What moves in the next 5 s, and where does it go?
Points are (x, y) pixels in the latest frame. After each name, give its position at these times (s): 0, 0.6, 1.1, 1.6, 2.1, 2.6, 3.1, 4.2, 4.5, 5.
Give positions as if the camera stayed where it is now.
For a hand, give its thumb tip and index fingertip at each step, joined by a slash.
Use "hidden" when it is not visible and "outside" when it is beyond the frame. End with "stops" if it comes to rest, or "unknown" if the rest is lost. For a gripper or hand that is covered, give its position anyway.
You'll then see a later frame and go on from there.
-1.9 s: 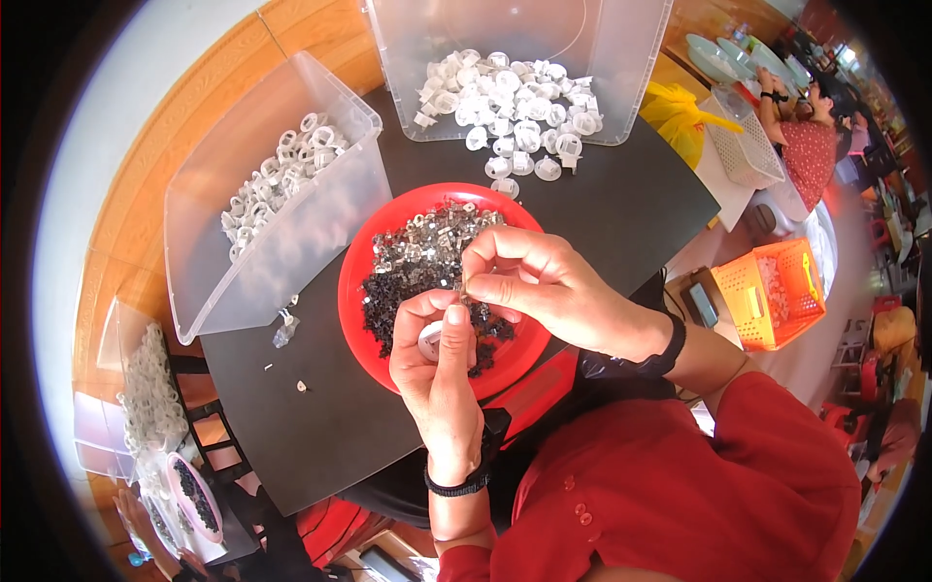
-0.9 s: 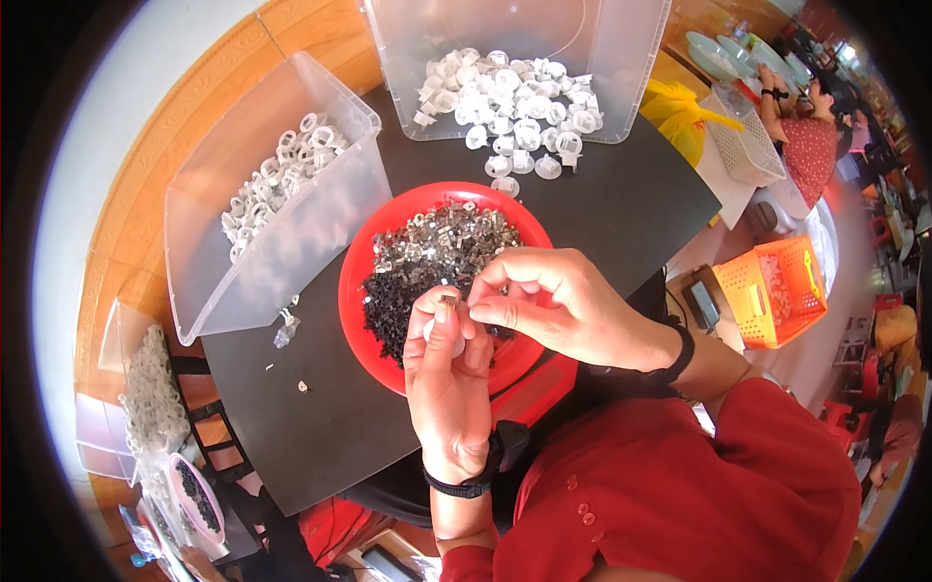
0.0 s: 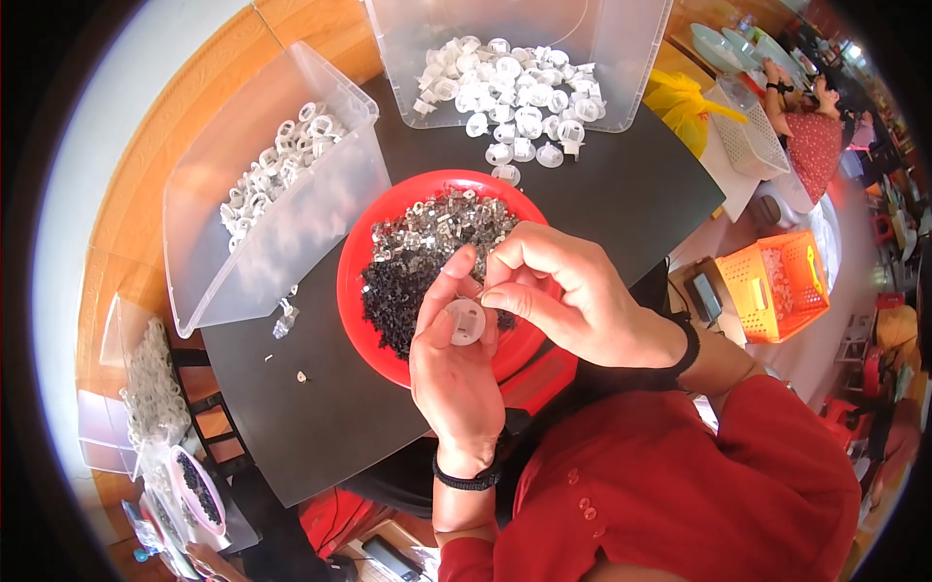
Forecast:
white round plastic socket: (463, 322) (471, 291) (467, 313) (475, 296) (475, 287) (474, 286) (472, 282) (469, 277) (456, 274) (457, 274)
small metal clip: (482, 295) (480, 287) (486, 286) (480, 295) (476, 292) (471, 288) (470, 282) (466, 278) hidden hidden
left hand: (432, 315)/(453, 261) (449, 294)/(453, 247) (462, 301)/(469, 275) (438, 303)/(460, 254) (454, 295)/(458, 253) (449, 293)/(452, 250) (464, 295)/(452, 246) (448, 297)/(448, 250) (442, 294)/(437, 249) (453, 299)/(437, 254)
right hand: (495, 294)/(500, 285) (505, 283)/(503, 276) (505, 289)/(508, 280) (505, 289)/(508, 282) (509, 292)/(497, 283) (502, 279)/(503, 267) (490, 267)/(482, 266) (494, 261)/(490, 251) (479, 286)/(479, 274) (476, 290)/(485, 275)

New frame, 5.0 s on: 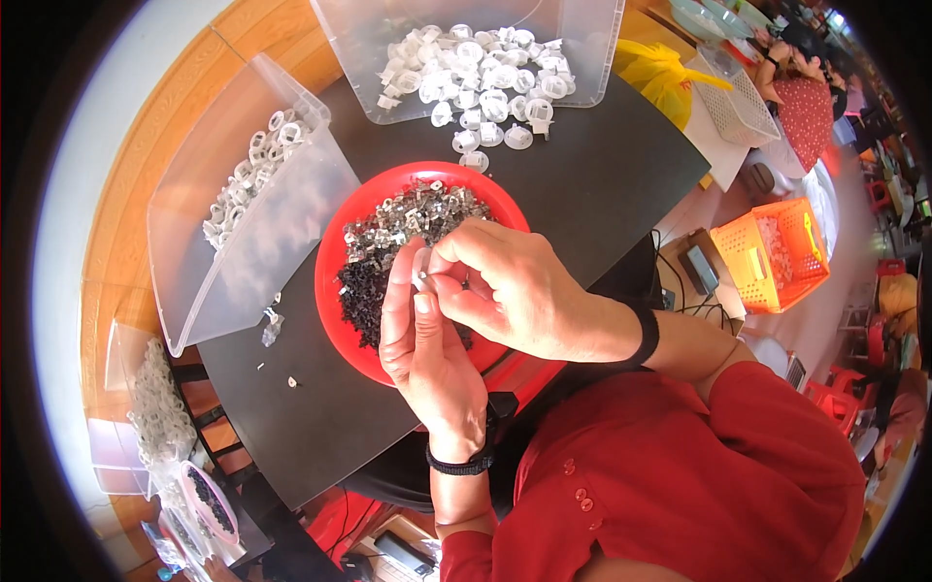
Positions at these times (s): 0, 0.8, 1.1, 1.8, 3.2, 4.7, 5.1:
white round plastic socket: (424, 269) (402, 289) (357, 300) (363, 308) (415, 317) hidden hidden
left hand: (422, 295)/(404, 251) (391, 298)/(381, 258) (346, 316)/(323, 268) (351, 325)/(330, 273) (421, 299)/(432, 293) (421, 296)/(422, 264) (417, 295)/(413, 261)
right hand: (444, 284)/(450, 268) (452, 264)/(446, 253) (494, 293)/(488, 287) (468, 308)/(479, 307) (454, 279)/(443, 265) (466, 299)/(458, 291) (451, 297)/(452, 284)

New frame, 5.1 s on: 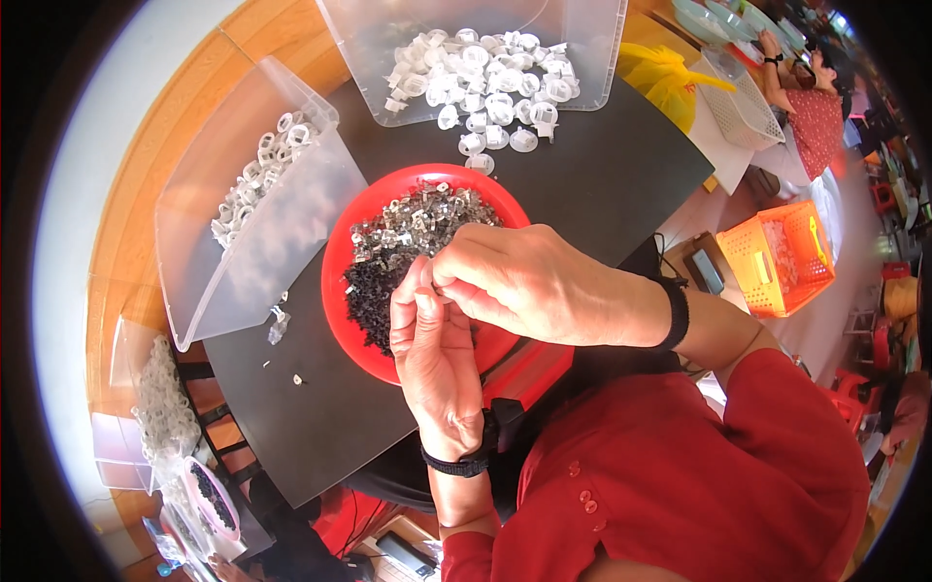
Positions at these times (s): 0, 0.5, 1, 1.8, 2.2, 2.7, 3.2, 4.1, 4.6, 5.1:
left hand: (421, 293)/(418, 261) (421, 291)/(423, 258) (428, 287)/(428, 257) (405, 472)/(413, 453) outside outside outside (578, 459)/(564, 464) (619, 362)/(617, 376) (650, 363)/(639, 368)
right hand: (455, 295)/(456, 282) (457, 293)/(459, 279) (466, 290)/(462, 276) (312, 119)/(322, 111) (568, 165)/(572, 175) (595, 169)/(589, 182) (600, 165)/(596, 183) (589, 165)/(587, 184) (576, 171)/(577, 182) (550, 138)/(552, 121)

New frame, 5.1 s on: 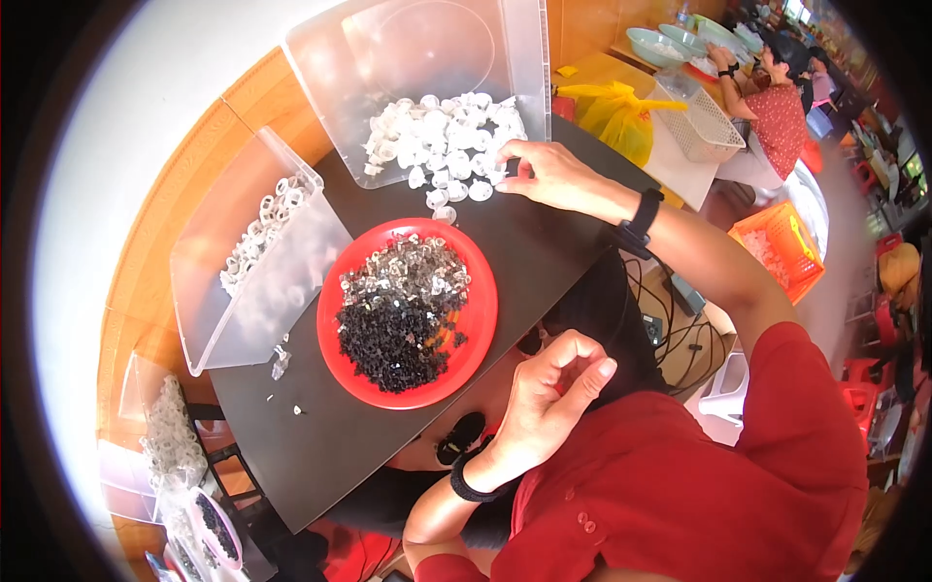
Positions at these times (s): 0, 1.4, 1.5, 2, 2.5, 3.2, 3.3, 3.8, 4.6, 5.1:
white round plastic socket: (497, 172) (423, 295) (397, 295) (321, 321) (342, 314) (443, 320) (439, 322) (426, 316) (418, 297) (415, 299)
left hand: (604, 367)/(596, 373) (416, 315)/(409, 291) (380, 315)/(380, 294) (304, 349)/(298, 307) (319, 345)/(314, 302) (419, 311)/(429, 301) (421, 312)/(428, 305) (405, 315)/(411, 300) (409, 313)/(406, 277) (411, 312)/(396, 275)
right hand: (506, 184)/(508, 169) (446, 308)/(411, 274) (453, 297)/(418, 264) (473, 262)/(459, 254) (473, 290)/(469, 288) (423, 284)/(424, 279) (424, 286)/(425, 279) (439, 290)/(437, 281) (449, 297)/(436, 293) (436, 288)/(424, 273)

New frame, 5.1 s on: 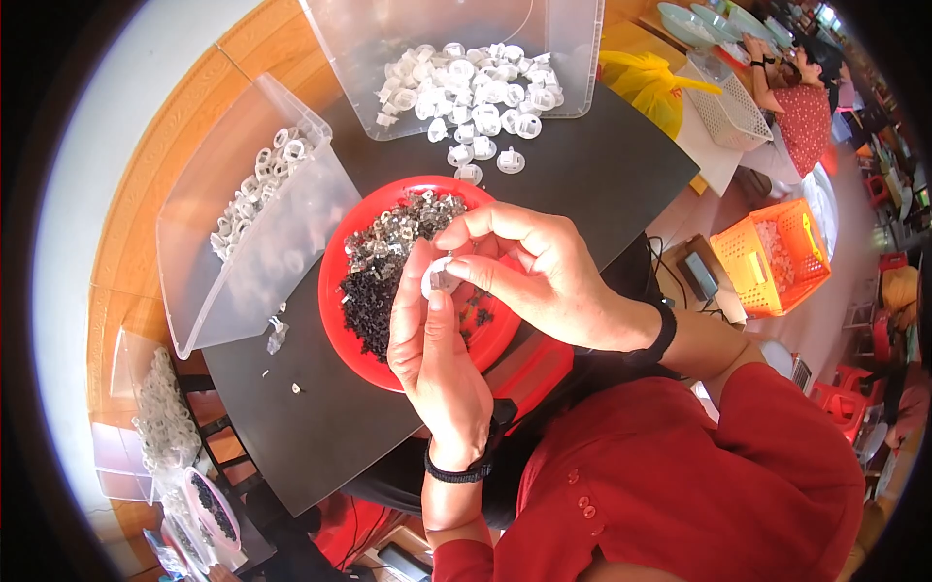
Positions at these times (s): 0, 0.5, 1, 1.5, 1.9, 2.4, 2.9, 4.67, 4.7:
white round plastic socket: (440, 278) (428, 282) (376, 292) (394, 295) (420, 306) (420, 305) hidden hidden hidden
small metal clip: (438, 279) (425, 281) (372, 293) hidden hidden hidden hidden hidden hidden
left hand: (435, 293)/(416, 247) (419, 289)/(409, 247) (366, 309)/(348, 259) (389, 293)/(386, 264) (444, 292)/(442, 284) (430, 294)/(444, 291) (433, 295)/(446, 291) (428, 283)/(426, 248) (430, 283)/(426, 247)
right hand: (464, 265)/(450, 246) (456, 265)/(449, 254) (495, 280)/(499, 273) (483, 272)/(489, 265) (465, 269)/(470, 262) (474, 284)/(475, 279) (478, 292)/(472, 282) (462, 280)/(469, 268) (462, 279)/(468, 266)

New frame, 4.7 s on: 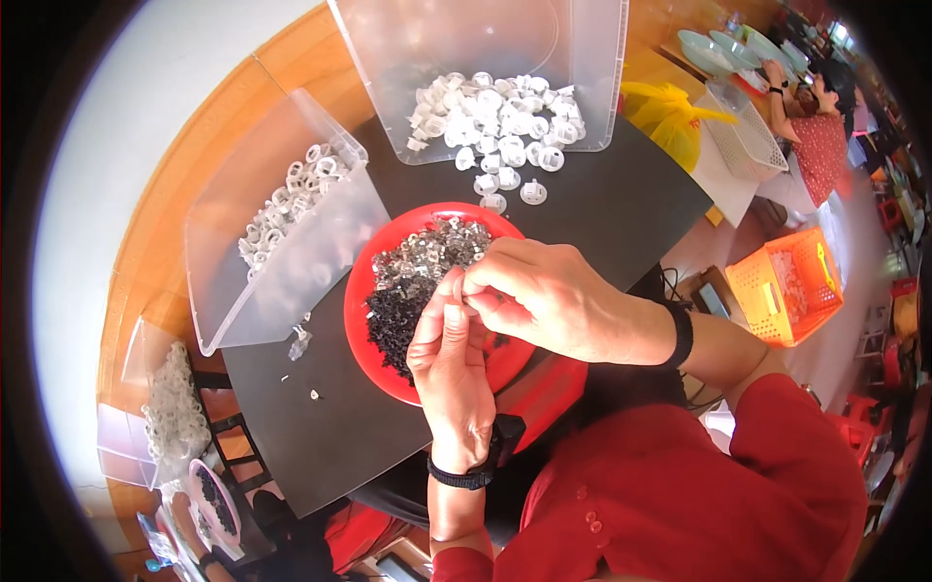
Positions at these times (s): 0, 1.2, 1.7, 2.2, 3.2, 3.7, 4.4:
white round plastic socket: (533, 192) (533, 192) (539, 196) (544, 193) (474, 300) (451, 309) (391, 321)
left hand: (451, 305)/(449, 271) outside outside outside (468, 322)/(456, 289) (441, 320)/(436, 287) (358, 320)/(367, 283)
right hand: (482, 303)/(487, 292) (492, 158)/(491, 147) (541, 197)/(542, 183) (554, 191)/(544, 182) (499, 288)/(460, 286) (467, 303)/(476, 305) (516, 280)/(512, 275)

